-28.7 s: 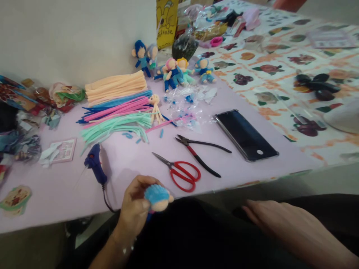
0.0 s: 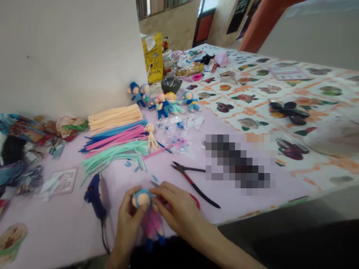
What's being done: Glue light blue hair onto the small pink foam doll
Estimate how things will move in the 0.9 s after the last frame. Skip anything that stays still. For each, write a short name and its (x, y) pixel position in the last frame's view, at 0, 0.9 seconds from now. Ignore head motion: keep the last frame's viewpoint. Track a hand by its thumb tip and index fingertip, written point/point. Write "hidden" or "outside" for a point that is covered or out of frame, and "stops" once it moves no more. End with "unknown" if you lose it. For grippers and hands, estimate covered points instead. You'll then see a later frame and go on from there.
short light blue pipe cleaner piece: (149, 194) (141, 202)
left hand: (147, 199)/(141, 187) (138, 203)/(136, 187)
right hand: (155, 197)/(147, 195) (147, 204)/(145, 211)

